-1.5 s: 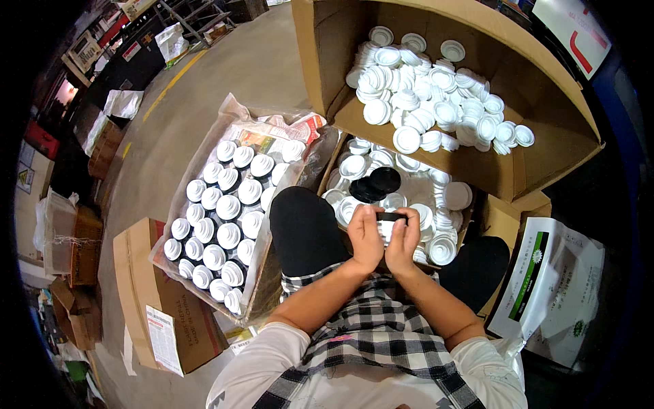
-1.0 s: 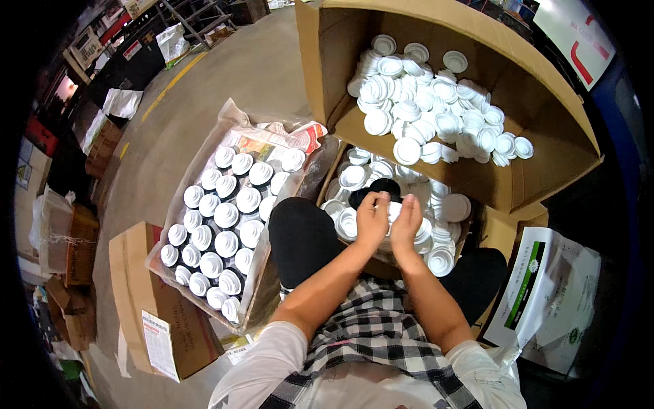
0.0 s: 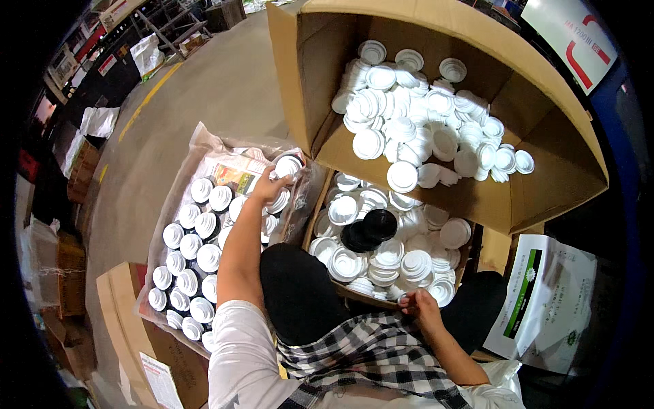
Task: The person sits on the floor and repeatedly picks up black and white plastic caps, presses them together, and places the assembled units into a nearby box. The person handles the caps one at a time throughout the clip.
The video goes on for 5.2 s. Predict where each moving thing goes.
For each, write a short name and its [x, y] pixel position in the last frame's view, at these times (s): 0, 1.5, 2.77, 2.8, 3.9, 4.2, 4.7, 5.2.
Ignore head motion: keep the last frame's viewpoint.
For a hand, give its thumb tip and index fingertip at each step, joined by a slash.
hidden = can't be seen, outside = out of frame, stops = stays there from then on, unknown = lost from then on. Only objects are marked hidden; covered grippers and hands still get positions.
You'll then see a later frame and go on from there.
black plastic cap: [380, 224] [383, 221] [425, 321] [423, 322] [426, 323] [438, 306] [422, 270] [408, 249]
white plastic cap: [416, 265] [420, 264] [465, 327] [458, 331] [442, 332] [443, 318] [421, 289] [411, 265]
left hand: [287, 175]/[275, 168] [383, 233]/[375, 198] [396, 309]/[426, 290] [398, 312]/[425, 289] [432, 333]/[422, 292] [433, 320]/[430, 288] [401, 257]/[406, 264] [408, 254]/[397, 236]
right hand: [418, 291]/[407, 296] [410, 273]/[425, 250] [436, 341]/[478, 307] [432, 342]/[475, 311] [440, 350]/[461, 298] [472, 282]/[442, 275] [442, 264]/[427, 259] [440, 238]/[421, 231]

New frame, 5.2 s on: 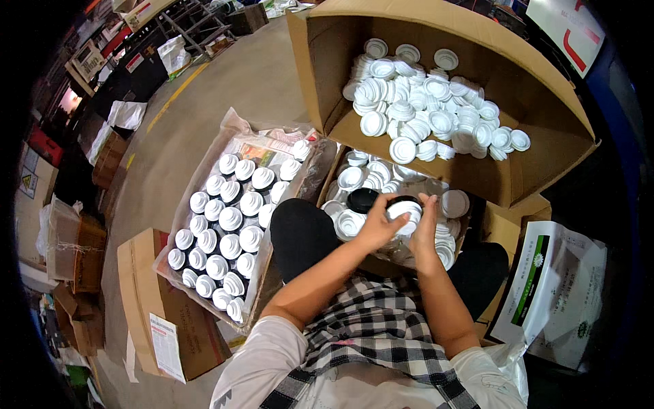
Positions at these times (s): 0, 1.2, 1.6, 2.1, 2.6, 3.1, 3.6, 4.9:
black plastic cap: [403, 203] hidden [276, 164] stops
white plastic cap: [405, 217] [286, 143] [276, 157] stops
black plastic cap: [363, 199] [363, 199] [371, 200] [411, 237] [410, 266] [406, 270] [384, 253] [385, 255]
white plastic cap: hidden hidden hidden [430, 228] [449, 232] [450, 235] [456, 252] [400, 264]
left hand: [404, 210]/[395, 195] [292, 145]/[289, 139] [372, 216]/[371, 201] [396, 254]/[410, 238] [390, 265]/[403, 262] [372, 246]/[402, 245] [345, 231]/[384, 228] [396, 274]/[395, 235]
right hand: [434, 199]/[419, 196] [432, 234]/[423, 238] [438, 217]/[433, 218] [443, 228]/[432, 214] [477, 236]/[455, 215] [473, 250]/[466, 219] [465, 275]/[468, 228] [397, 292]/[407, 261]

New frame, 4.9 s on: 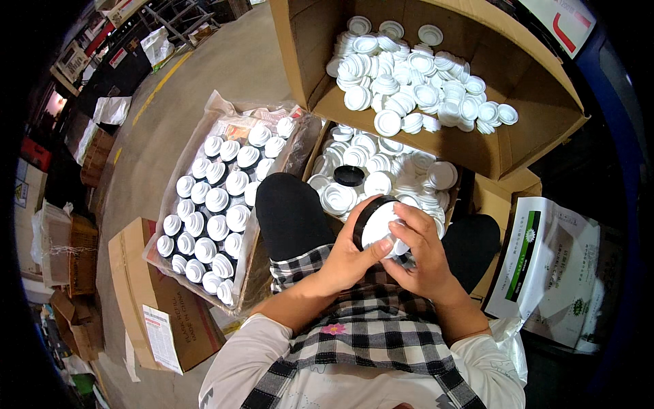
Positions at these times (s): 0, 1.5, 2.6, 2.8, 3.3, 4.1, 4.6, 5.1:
black plastic cap: [370, 218] [251, 118] [265, 131] [274, 133] [268, 127] stops
white plastic cap: [387, 229] [253, 113] [264, 124] [273, 127] [268, 122] stops
black plastic cap: [349, 175] [349, 175] [349, 175] [349, 175] [349, 175] [353, 177] [375, 174] [390, 202]
white plastic cap: hidden hidden hidden hidden hidden [399, 154] [417, 183] [428, 205]
left hand: [383, 238]/[381, 201] [254, 108]/[248, 115] [260, 119]/[254, 131] [268, 120]/[260, 125] [269, 128]/[260, 112] [347, 177]/[342, 160] [339, 162]/[379, 165] [348, 184]/[388, 186]
right hand: [386, 260]/[394, 224] [417, 210]/[400, 218] [413, 228]/[404, 236] [412, 228]/[403, 236] [385, 217]/[384, 219] [405, 148]/[409, 145] [427, 176]/[425, 163] [435, 227]/[433, 178]

